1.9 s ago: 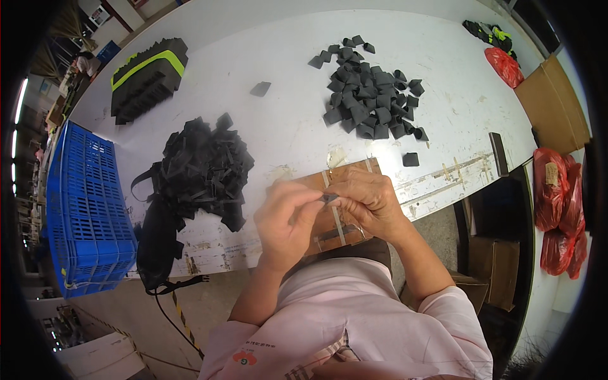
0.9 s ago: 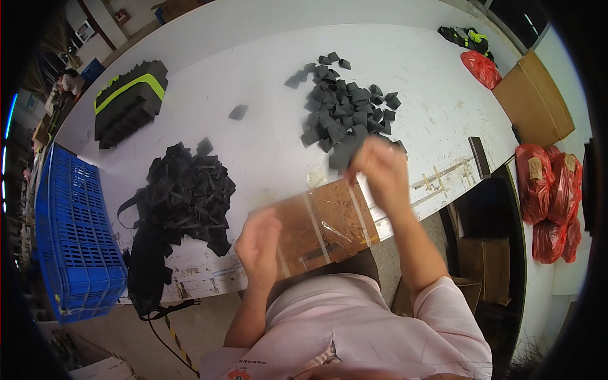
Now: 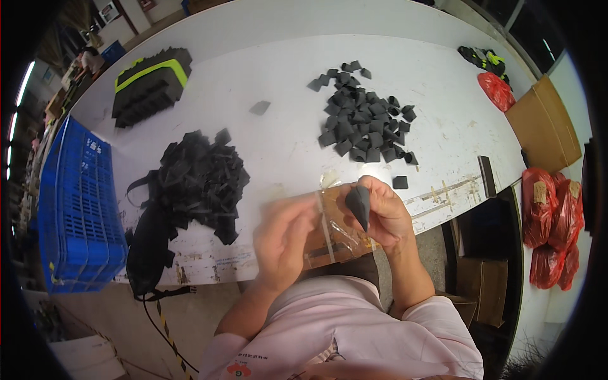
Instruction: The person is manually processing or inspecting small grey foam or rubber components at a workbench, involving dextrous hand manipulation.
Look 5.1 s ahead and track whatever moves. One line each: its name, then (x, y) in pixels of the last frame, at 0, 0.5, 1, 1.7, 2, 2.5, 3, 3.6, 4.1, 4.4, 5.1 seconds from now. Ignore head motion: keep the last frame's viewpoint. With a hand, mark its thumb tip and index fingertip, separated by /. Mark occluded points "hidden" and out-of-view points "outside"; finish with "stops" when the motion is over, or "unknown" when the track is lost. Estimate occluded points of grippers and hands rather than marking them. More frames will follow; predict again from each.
dark grey fabric pocket: (358, 204) (330, 220) (337, 202) (335, 210) (324, 215) (310, 214) (326, 218) hidden hidden hidden hidden
small bunch of dark fabric pieces: hidden hidden hidden hidden hidden hidden hidden (214, 203) (250, 209) (264, 217) (278, 239)
left hand: (308, 219)/(310, 201) (314, 216)/(318, 208) (317, 200)/(321, 188) (309, 209)/(314, 200) (319, 217)/(321, 204) (299, 210)/(302, 205) (315, 213)/(323, 208) (236, 208)/(224, 200) (260, 213)/(260, 205) (285, 223)/(272, 212) (300, 235)/(299, 240)
right hand: (370, 188)/(361, 195) (332, 202)/(322, 206) (332, 211)/(333, 204) (336, 219)/(337, 210) (324, 224)/(325, 211) (314, 225)/(319, 211) (322, 227)/(321, 216) (345, 209)/(336, 216) (331, 232)/(327, 239) (326, 241)/(325, 249) (316, 248)/(318, 241)

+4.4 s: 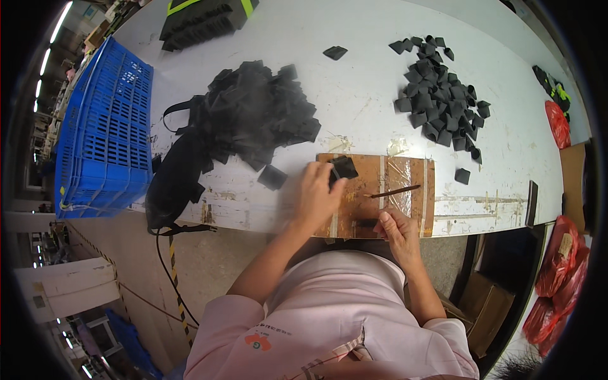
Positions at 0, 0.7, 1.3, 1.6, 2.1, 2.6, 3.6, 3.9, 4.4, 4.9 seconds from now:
small bunch of dark fabric pieces: (341, 169) (367, 202) (367, 202) (367, 202) (367, 202) hidden hidden hidden hidden hidden
dark grey fabric pocket: hidden (364, 199) (389, 213) (384, 211) (387, 206) (399, 200) (410, 180) (387, 177) (401, 188) (385, 180)
left hand: (342, 181)/(332, 165) (360, 199)/(356, 205) (378, 221)/(380, 216) (378, 218)/(377, 217) (377, 212)/(377, 202) (376, 197)/(393, 181) (405, 188)/(407, 167) (367, 162)/(371, 162) (380, 179)/(377, 177) (365, 176)/(360, 172)
right hand: (383, 213)/(376, 222) (374, 219)/(375, 211) (402, 205)/(393, 213) (396, 218)/(405, 206) (391, 205)/(389, 206) (417, 182)/(410, 199) (409, 200)/(422, 174) (390, 200)/(408, 179) (402, 207)/(409, 181) (398, 188)/(404, 175)

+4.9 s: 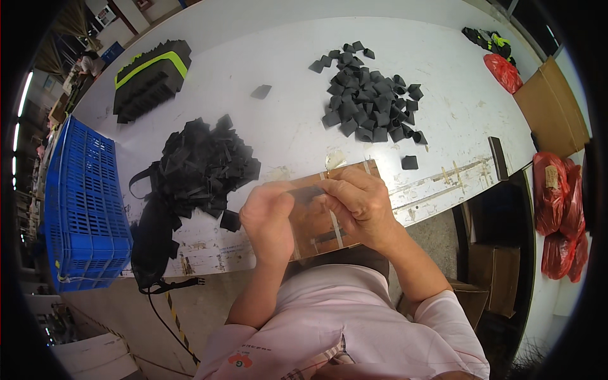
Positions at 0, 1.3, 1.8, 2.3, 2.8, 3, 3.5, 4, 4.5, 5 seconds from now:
dark grey fabric pocket: (307, 195) (364, 93) hidden hidden hidden hidden hidden hidden hidden hidden
dark grey fabric pocket: hidden (293, 207) (298, 206) (316, 216) (325, 221) (329, 219) (315, 185) (331, 194) (309, 191) (325, 193)
left hand: (287, 197)/(284, 195) (298, 203)/(291, 202) (302, 206)/(299, 205) (316, 219)/(318, 218) (319, 221)/(317, 213) (317, 215)/(313, 204) (293, 179)/(301, 172) (325, 195)/(329, 179) (286, 191)/(290, 185) (317, 196)/(319, 186)
right hand: (323, 198)/(322, 185) (360, 143)/(366, 150) (315, 229)/(324, 231) (324, 218)/(328, 215) (332, 218)/(329, 217) (340, 206)/(340, 222) (324, 170)/(323, 187) (338, 185)/(341, 182) (325, 197)/(333, 187) (324, 205)/(329, 187)

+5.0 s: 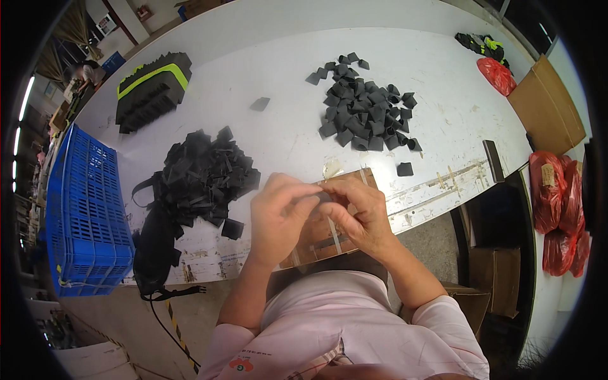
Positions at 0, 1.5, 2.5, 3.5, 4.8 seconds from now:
dark grey fabric pocket: (321, 197) (368, 122) hidden hidden hidden
dark grey fabric pocket: hidden hidden (331, 222) (333, 258) hidden
dark grey fabric pocket: (267, 220) (267, 220) (267, 220) (267, 220) (315, 237)
left hand: (313, 199)/(315, 190) (301, 250)/(303, 251) (327, 227)/(338, 241) (323, 252)/(323, 248) (311, 251)/(306, 250)
right hand: (321, 208)/(325, 191) (365, 128)/(366, 126) (344, 235)/(340, 223) (335, 252)/(336, 250) (319, 229)/(317, 224)

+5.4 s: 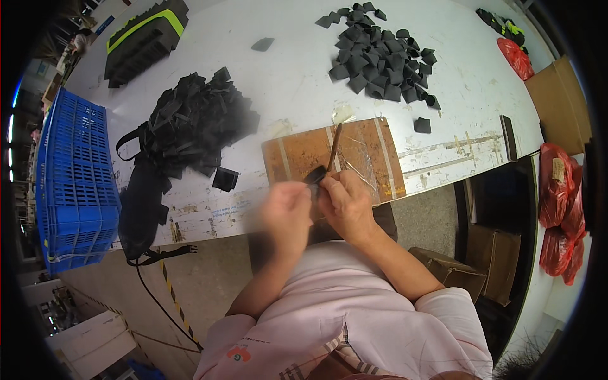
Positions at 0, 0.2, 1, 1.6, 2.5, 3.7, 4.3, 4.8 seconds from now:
dark grey fabric pocket: (315, 179) (320, 191) (332, 142) (324, 137) (325, 141) (360, 136) hidden hidden
large handful of dark fabric pieces: hidden hidden hidden hidden hidden hidden (232, 122) (234, 106)
left hand: (304, 189)/(299, 185) (311, 199)/(309, 179) (312, 144)/(319, 125) (303, 125)/(308, 122) (299, 127)/(301, 117) (343, 136)/(334, 131) (258, 156)/(251, 149) (246, 111)/(244, 112)
right hand: (323, 190)/(326, 183) (331, 191)/(331, 189) (347, 123)/(339, 138) (326, 161)/(341, 128) (334, 151)/(353, 151) (351, 139)/(361, 144) (374, 116)/(369, 124) (361, 179)/(359, 188)

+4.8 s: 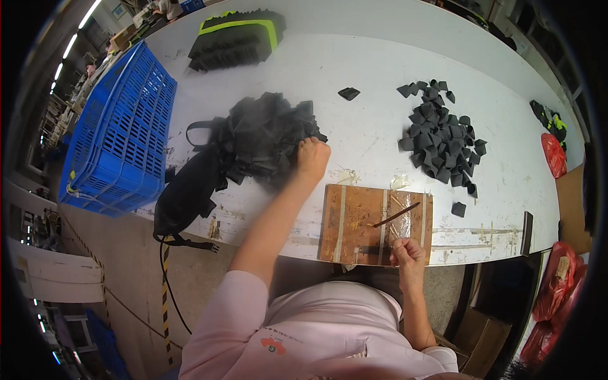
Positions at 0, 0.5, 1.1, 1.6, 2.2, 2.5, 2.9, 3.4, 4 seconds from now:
large handful of dark fabric pieces: (312, 141) (341, 182) (362, 202) (361, 201) (361, 201) (361, 201) (361, 201) hidden hidden
dark grey fabric pocket: hidden hidden hidden (341, 219) (373, 237) (386, 236) (397, 206) (404, 208) (411, 208)
left hand: (317, 149)/(316, 149) (341, 198)/(339, 194) (337, 215)/(347, 203) (336, 212)/(336, 208) (365, 235)/(367, 226) (375, 229)/(376, 221) (377, 196)/(390, 191) (396, 204)/(404, 173) (405, 203)/(412, 194)
right hand: (398, 241)/(394, 247) (387, 243)/(384, 250) (381, 249)/(377, 256) (379, 249)/(380, 250) (378, 234)/(382, 227) (400, 231)/(393, 239) (412, 193)/(405, 210) (415, 205)/(424, 196) (402, 211)/(411, 208)

